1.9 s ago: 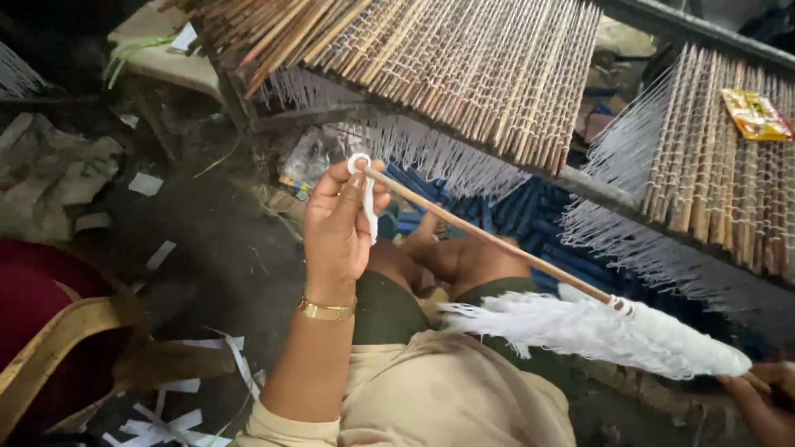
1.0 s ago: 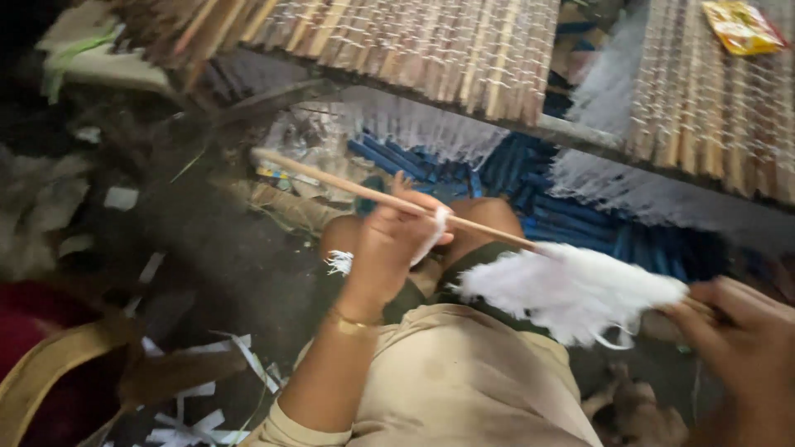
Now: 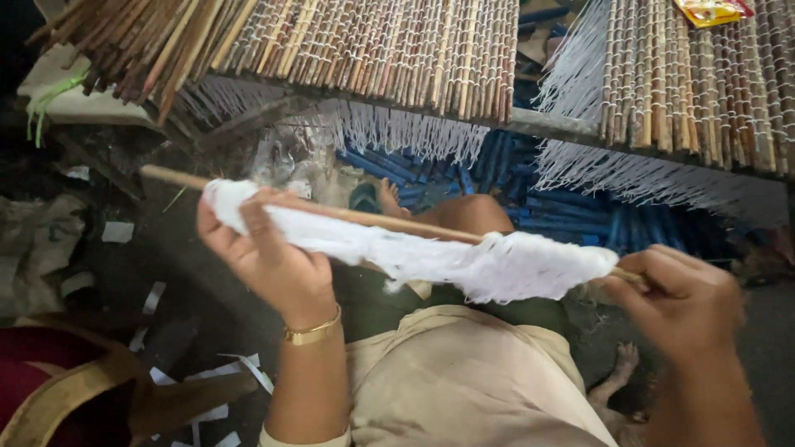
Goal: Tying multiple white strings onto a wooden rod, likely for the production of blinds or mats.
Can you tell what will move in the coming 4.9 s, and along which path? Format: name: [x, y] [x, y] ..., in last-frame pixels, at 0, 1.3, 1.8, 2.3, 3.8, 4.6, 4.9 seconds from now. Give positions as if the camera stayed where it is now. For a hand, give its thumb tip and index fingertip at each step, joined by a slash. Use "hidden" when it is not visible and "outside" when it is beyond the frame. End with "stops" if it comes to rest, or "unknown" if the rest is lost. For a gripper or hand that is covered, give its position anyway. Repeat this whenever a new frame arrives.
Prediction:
reddish-brown wooden rod: [404, 225] [360, 253] hidden hidden hidden hidden hidden
large bundle of white strings: [534, 266] [527, 284] hidden hidden hidden hidden hidden
small bundle of white strings: [311, 232] [247, 248] [394, 301] [396, 298] [384, 290] [292, 235] [284, 211]
pale pointed wooden rod: hidden hidden hidden hidden outside [478, 233] [482, 230]
left hand: [248, 207]/[217, 199] [167, 211]/[163, 226] [399, 286]/[394, 278] [390, 250]/[388, 249] [370, 235]/[372, 241] [222, 183]/[242, 177] [233, 189]/[253, 179]
right hand: [601, 277]/[622, 278] [602, 296]/[635, 305] unknown

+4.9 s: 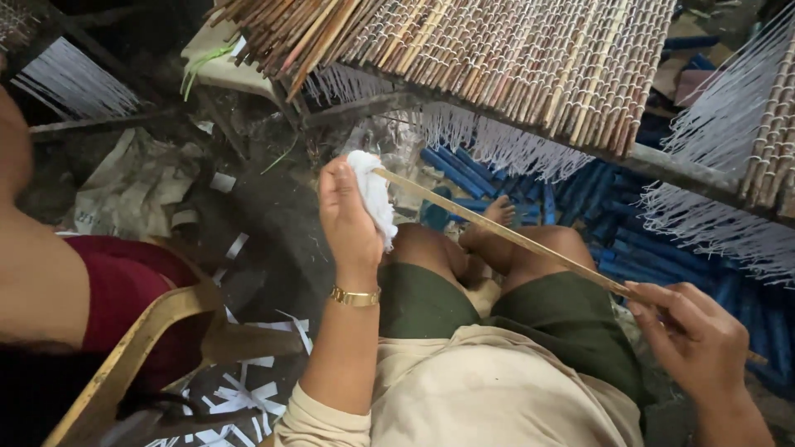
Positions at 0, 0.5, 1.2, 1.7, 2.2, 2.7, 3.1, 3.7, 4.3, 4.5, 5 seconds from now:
small bundle of white strings: [375, 199] [408, 203] [567, 299] [575, 292] [581, 302] [568, 290] [577, 289] [574, 293] [560, 292] [574, 297] [565, 294]
pale pointed wooden rod: [559, 261] [587, 260] [521, 243] [545, 250] [516, 241] [505, 226] [506, 219] [488, 224] [497, 223] [493, 235] [503, 222]
left hand: [339, 170]/[356, 164] [391, 186]/[379, 165] [453, 217]/[472, 209] [411, 212]/[419, 201] [554, 279]/[563, 281] [528, 255]/[541, 253] [548, 264]/[556, 261] [569, 280]/[569, 275] [482, 240]/[492, 233] [553, 263]/[558, 258] [502, 240]/[518, 252]
right hand: [635, 305]/[631, 287] [665, 305]/[655, 292] [624, 296]/[617, 274] [631, 286]/[627, 269] [643, 292]/[615, 270] [608, 270]/[611, 276] [618, 269]/[616, 272] [613, 264]/[595, 275] [602, 269]/[610, 274] [603, 270]/[598, 279] [610, 273]/[607, 266]

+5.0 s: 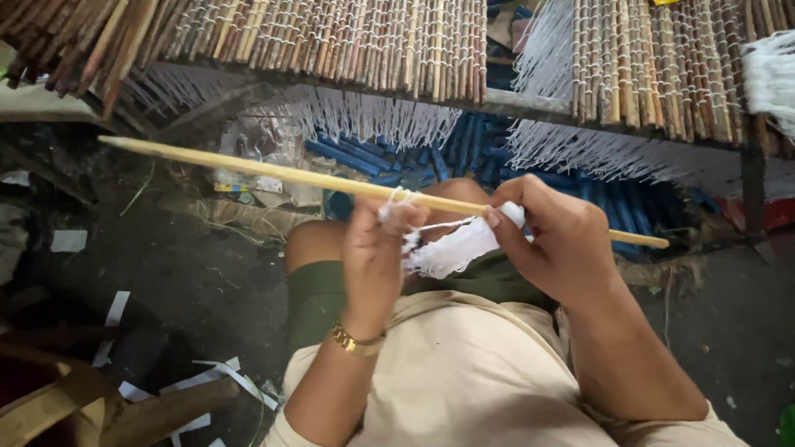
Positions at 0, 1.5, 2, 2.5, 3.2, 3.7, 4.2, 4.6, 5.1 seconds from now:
small bundle of white strings: [462, 245] [515, 211] [490, 230] [446, 238] [527, 222] [527, 193] [511, 224] [468, 230] [458, 240]
pale pointed wooden rod: [388, 194] [469, 150] [454, 182] [382, 189] [470, 117] [470, 130] [467, 153] [423, 193] [315, 190]
left hand: [394, 212]/[412, 219] [400, 272]/[397, 284] [406, 191]/[411, 165] [334, 185]/[355, 210] [298, 208]/[327, 232] [391, 192]/[389, 157] [340, 170]/[332, 123] [438, 200]/[453, 184] [427, 216]/[443, 220]
right hand: [493, 212]/[489, 207] [556, 170]/[566, 163] [518, 192]/[525, 185] [460, 201]/[464, 198] [579, 148]/[591, 134] [561, 156]/[578, 146] [548, 172]/[565, 165] [484, 213]/[483, 196] [484, 209]/[489, 206]

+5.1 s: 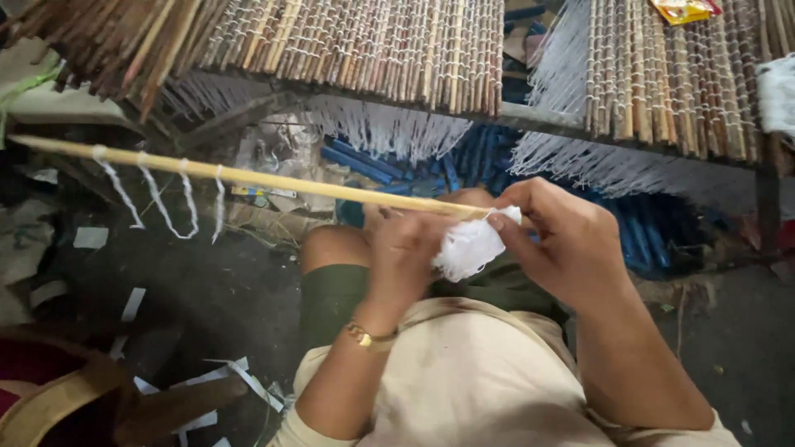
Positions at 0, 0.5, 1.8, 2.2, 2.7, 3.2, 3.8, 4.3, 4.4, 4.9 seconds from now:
small bundle of white strings: [472, 245] [479, 244] [485, 242] [471, 248] [482, 245] [483, 247] [500, 238] [571, 204] [571, 195] [531, 239]
pale pointed wooden rod: [335, 191] [325, 181] [319, 174] [323, 174] [348, 175] [331, 169] [391, 159] [463, 68] [460, 76] [437, 145]
left hand: [442, 220]/[457, 225] [452, 225]/[451, 235] [472, 232]/[466, 229] [431, 205]/[444, 216] [377, 201]/[387, 195] [395, 198]/[415, 225] [306, 186]/[318, 170] [329, 228]/[343, 237] [332, 222]/[341, 225] [386, 167]/[384, 127]
right hand: [498, 215]/[503, 212] [507, 212]/[504, 211] [505, 203]/[504, 209] [493, 215]/[509, 208] [508, 212]/[527, 209] [506, 212]/[522, 212] [535, 199]/[554, 197] [641, 135]/[634, 124] [634, 138]/[640, 131] [577, 187]/[600, 178]

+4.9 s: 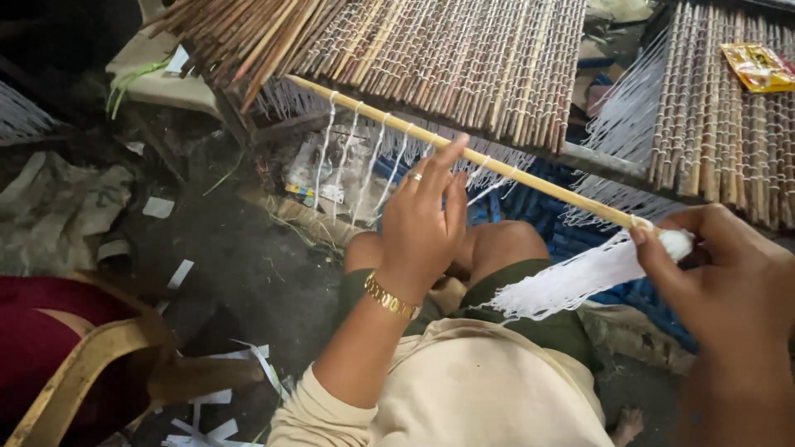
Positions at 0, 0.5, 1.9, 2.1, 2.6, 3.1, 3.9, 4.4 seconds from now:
small bundle of white strings: [584, 273] [550, 267] [544, 280] [555, 276] [541, 280] [551, 270] stops
pale pointed wooden rod: [503, 169] [416, 167] [379, 151] [376, 148] [374, 151] [376, 141] [372, 151] [380, 151]
left hand: [460, 179]/[467, 142] [514, 213]/[532, 212] [489, 213]/[497, 216] [516, 240]/[506, 224] [498, 219]/[512, 230] [533, 250]/[511, 233] [481, 214]/[483, 217] [451, 207]/[469, 220]
right hand: [640, 230]/[665, 224] [607, 248]/[595, 242] [581, 245]/[600, 247] [580, 239]/[589, 247] [571, 248]/[595, 248] [596, 235]/[583, 236] [592, 244]/[583, 233] [599, 244]/[588, 235]

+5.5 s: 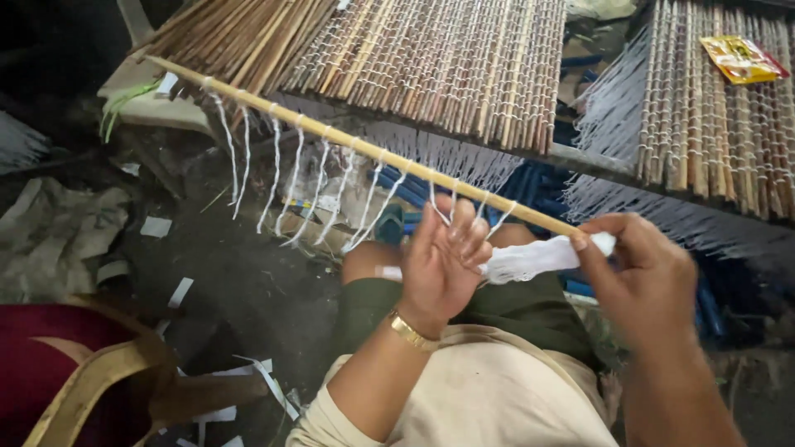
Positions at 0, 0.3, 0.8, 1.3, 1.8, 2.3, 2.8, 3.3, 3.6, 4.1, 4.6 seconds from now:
small bundle of white strings: [540, 257] [575, 251] [556, 259] [538, 260] [530, 270] [535, 269] [547, 265] [537, 267] [578, 269] [626, 324] [543, 303]
pale pointed wooden rod: [379, 154] [456, 93] [354, 135] [351, 137] [350, 139] [350, 141] [352, 141] [336, 158] [323, 190] [338, 194] [347, 183]
left hand: [426, 208]/[441, 218] [398, 249]/[410, 264] [549, 246]/[554, 242] [514, 233]/[513, 247] [516, 229]/[519, 240] [525, 239]/[520, 255] [540, 251]/[535, 250] [523, 233]/[533, 234] [424, 214]/[437, 214] [437, 229]/[446, 224] [507, 242]/[517, 236]
right hand: [585, 235]/[589, 235] [644, 193]/[651, 194] [590, 229]/[583, 226] [572, 239]/[567, 236] [569, 242]/[565, 233] [569, 240]/[567, 233] [578, 239]/[568, 235] [558, 253]/[554, 244] [711, 273]/[695, 255] [533, 302]/[525, 292] [567, 271]/[550, 247]

